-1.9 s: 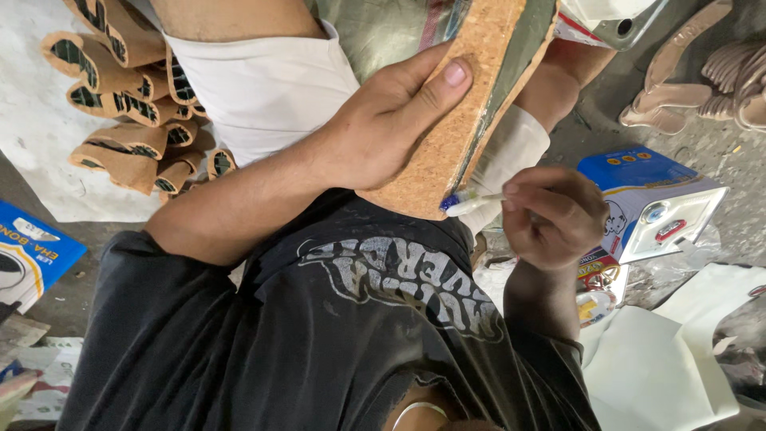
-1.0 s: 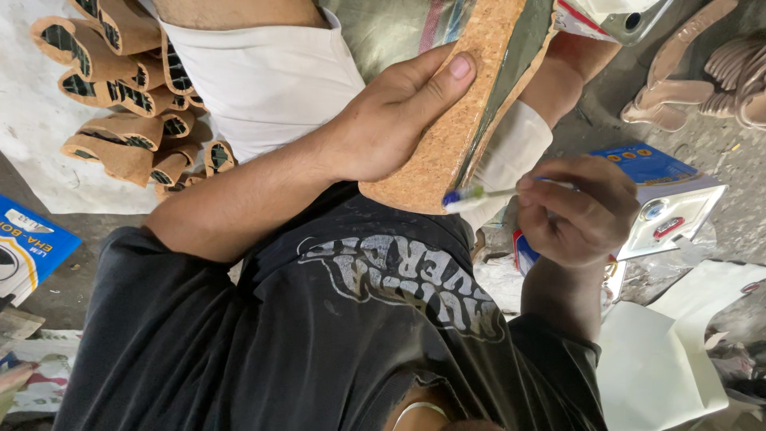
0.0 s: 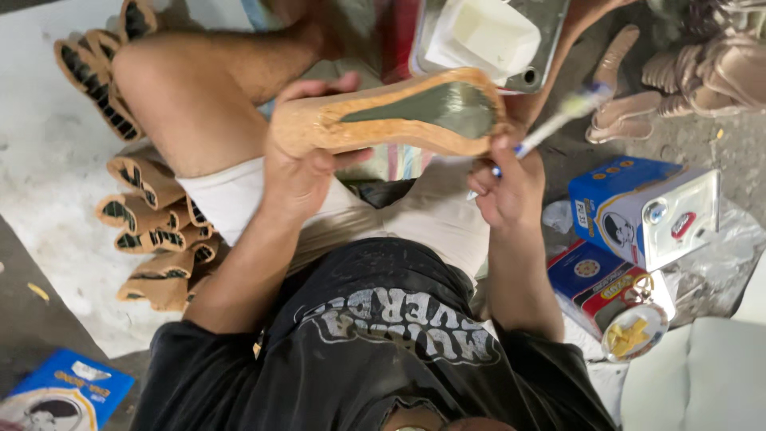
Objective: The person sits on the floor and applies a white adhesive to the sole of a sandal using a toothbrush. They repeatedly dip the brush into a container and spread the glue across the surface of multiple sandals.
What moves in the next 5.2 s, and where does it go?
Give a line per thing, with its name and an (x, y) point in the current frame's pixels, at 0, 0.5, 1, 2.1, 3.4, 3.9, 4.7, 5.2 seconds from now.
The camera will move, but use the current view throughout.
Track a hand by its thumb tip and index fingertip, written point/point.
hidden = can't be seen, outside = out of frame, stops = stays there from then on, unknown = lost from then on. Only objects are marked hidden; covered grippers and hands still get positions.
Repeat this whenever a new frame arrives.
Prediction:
white and blue toothbrush: (548, 128) (516, 145) (480, 165) (467, 160) (479, 224) (471, 188) (460, 135) (441, 197)
cork wedge sandal sole with green underside: (389, 117) (351, 115) (348, 132) (373, 156) (377, 157) (365, 147) (390, 123) (377, 131)
left hand: (319, 154)/(317, 78) (298, 128)/(291, 57) (334, 171)/(338, 86) (368, 164)/(376, 119) (310, 78)/(381, 88) (341, 120)/(389, 127) (381, 164)/(388, 112) (368, 141)/(369, 93)
right hand: (511, 135)/(502, 135) (542, 51)/(541, 40) (487, 169)/(490, 154) (471, 162)/(482, 152) (492, 205)/(490, 191) (533, 57)/(536, 50) (462, 150)/(469, 141) (441, 199)/(446, 190)

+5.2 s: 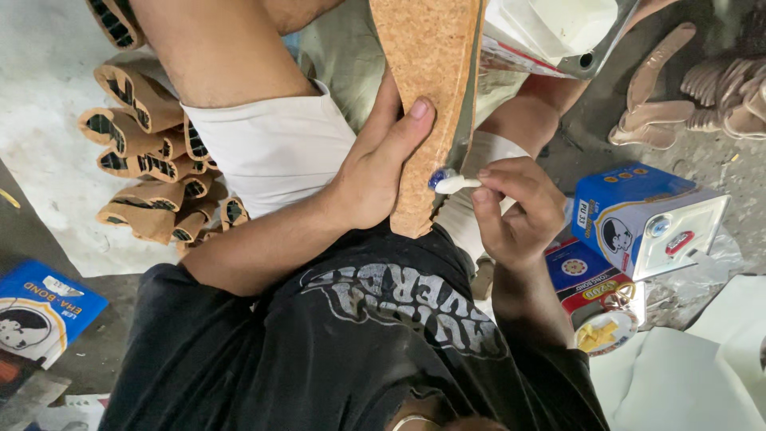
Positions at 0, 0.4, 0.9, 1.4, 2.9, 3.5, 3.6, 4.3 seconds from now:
white and blue toothbrush: (481, 182) (493, 168) (484, 180) (590, 61) (473, 176) (473, 179) stops
cork wedge sandal sole with green underside: (431, 96) (431, 100) (425, 110) (395, 96) (434, 113) (437, 122) (438, 124) (440, 140)
left hand: (423, 107)/(427, 48) (427, 108)/(428, 47) (417, 99)/(423, 44) (383, 91)/(405, 78) (416, 112)/(453, 126) (419, 107)/(464, 141) (420, 109)/(464, 138) (421, 110)/(471, 140)
right hand: (480, 185)/(490, 176) (494, 177)/(503, 166) (485, 181)/(495, 173) (591, 85)/(601, 74) (482, 171)/(490, 165) (480, 174)/(488, 169) (482, 176)/(489, 171) (489, 178)/(494, 172)

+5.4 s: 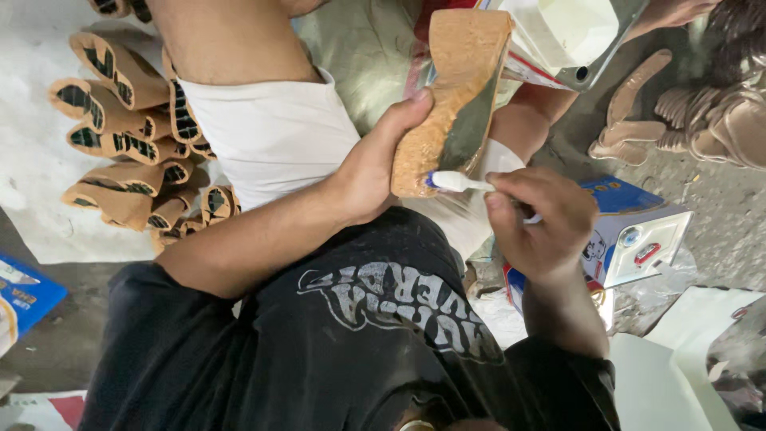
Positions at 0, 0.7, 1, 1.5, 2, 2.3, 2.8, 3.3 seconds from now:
white and blue toothbrush: (481, 186) (668, 205) (556, 197) (564, 154) (537, 167) (538, 160) (516, 143) (528, 180)
cork wedge sandal sole with green underside: (452, 108) (484, 108) (444, 52) (464, 143) (472, 147) (471, 147) (465, 123) (430, 38)
left hand: (422, 97)/(471, 114) outside/(469, 42) (322, 7)/outside (404, 193)/(493, 91) (420, 205)/(500, 96) (424, 207)/(501, 103) (409, 141)/(471, 65) outside
right hand: (498, 182)/(505, 175) (562, 194)/(652, 115) (491, 201)/(554, 136) (570, 161)/(588, 160) (549, 175)/(561, 166) (554, 176)/(562, 159) (526, 155)/(536, 148) (425, 196)/(494, 163)

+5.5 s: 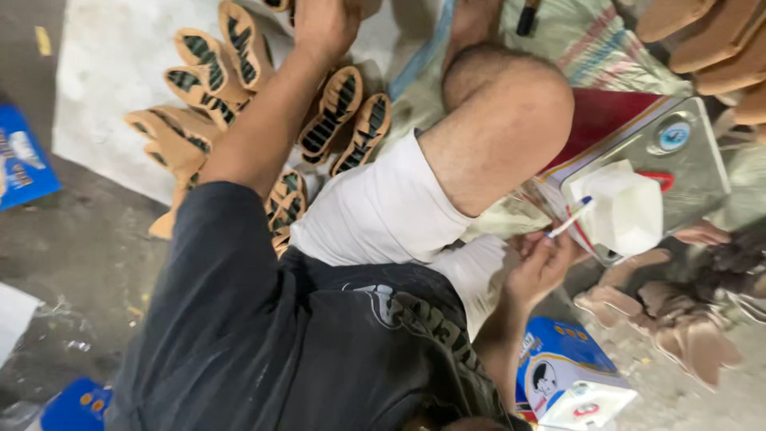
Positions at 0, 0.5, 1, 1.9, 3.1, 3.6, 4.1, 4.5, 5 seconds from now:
white and blue toothbrush: (570, 220) (579, 135) (575, 170) (490, 219) (478, 216) (458, 236) (507, 204) (540, 183) (484, 178)
cork wedge sandal sole with green underside: hidden (117, 34) (339, 104) (433, 191) (418, 210) (413, 180) (357, 160) (375, 133) (432, 170)
right hand: (549, 241)/(558, 228) (583, 153)/(583, 135) (586, 191)/(587, 178) (498, 228)/(507, 222) (492, 215)/(498, 212) (467, 237)/(473, 231) (568, 100)/(565, 86) (548, 189)/(550, 177) (492, 194)/(500, 186)

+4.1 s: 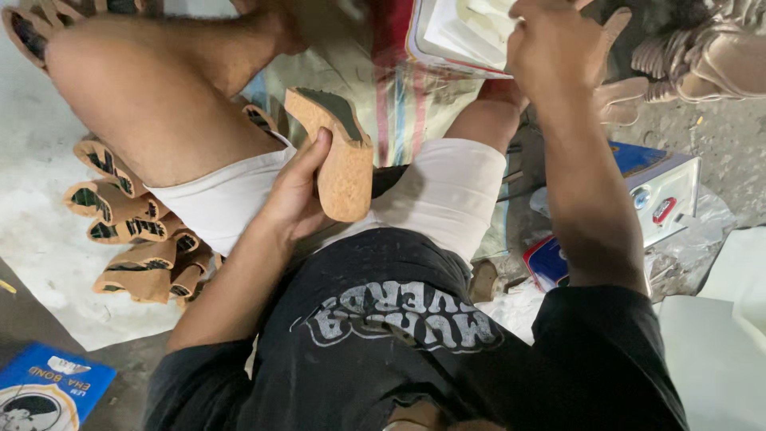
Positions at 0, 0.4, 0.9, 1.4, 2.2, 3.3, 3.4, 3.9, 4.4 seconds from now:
white and blue toothbrush: (492, 151) (520, 120) (460, 132) (453, 185) (451, 202) (545, 105) (553, 103) (512, 158) (466, 164)
cork wedge sandal sole with green underside: (335, 153) (344, 121) (406, 140) (382, 136) (391, 154) (403, 171) (409, 160) (332, 97) (364, 147)
left hand: (319, 130)/(353, 127) (328, 132)/(345, 105) (388, 188)/(398, 140) (373, 170)/(379, 120) (374, 168)/(394, 134) (363, 189)/(386, 157) (305, 164)/(378, 138) (289, 113)/(327, 56) (347, 182)/(369, 118)
right hand: (526, 27)/(519, 14) (530, 124)/(529, 112) (472, 146)/(477, 135) (462, 187)/(465, 179) (464, 196)/(461, 194) (503, 139)/(476, 117) (509, 135)/(485, 123) (496, 183)/(513, 148) (478, 169)/(482, 161)

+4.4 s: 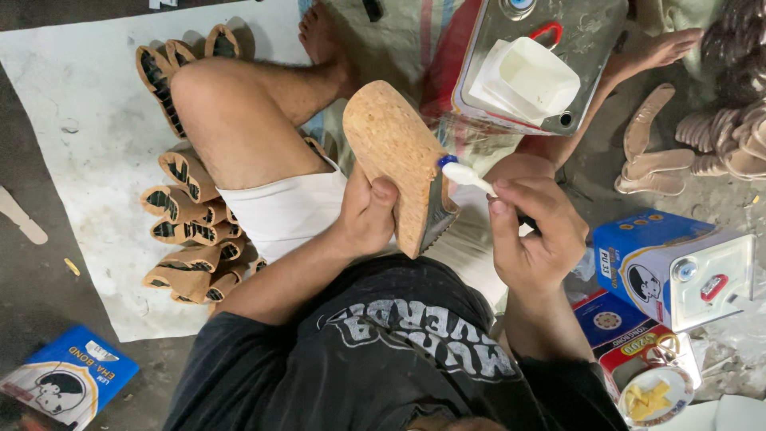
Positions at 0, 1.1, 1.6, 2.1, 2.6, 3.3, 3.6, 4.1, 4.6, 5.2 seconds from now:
white and blue toothbrush: (488, 188) (477, 203) (522, 168) (556, 107) (458, 206) (450, 224) (445, 239) (443, 238) (449, 240) (620, 183)
cork wedge sandal sole with green underside: (401, 165) (410, 163) (388, 174) (390, 175) (418, 155) (415, 166) (411, 173) (414, 184) (425, 205) (453, 225)
left hand: (383, 190)/(407, 144) (377, 155)/(409, 133) (347, 127)/(402, 136) (366, 156)/(408, 158) (393, 172)/(403, 127) (397, 164)/(404, 128) (390, 157)/(408, 128) (391, 158)/(429, 157) (409, 168)/(449, 190) (407, 167)/(450, 219)
right hand: (498, 195)/(503, 186) (485, 203)/(486, 197) (525, 171)/(525, 163) (567, 123)/(566, 115) (471, 206)/(474, 195) (458, 224)/(459, 215) (453, 236)/(454, 231) (453, 232)/(450, 230) (465, 230)/(456, 229) (570, 206)/(590, 138)

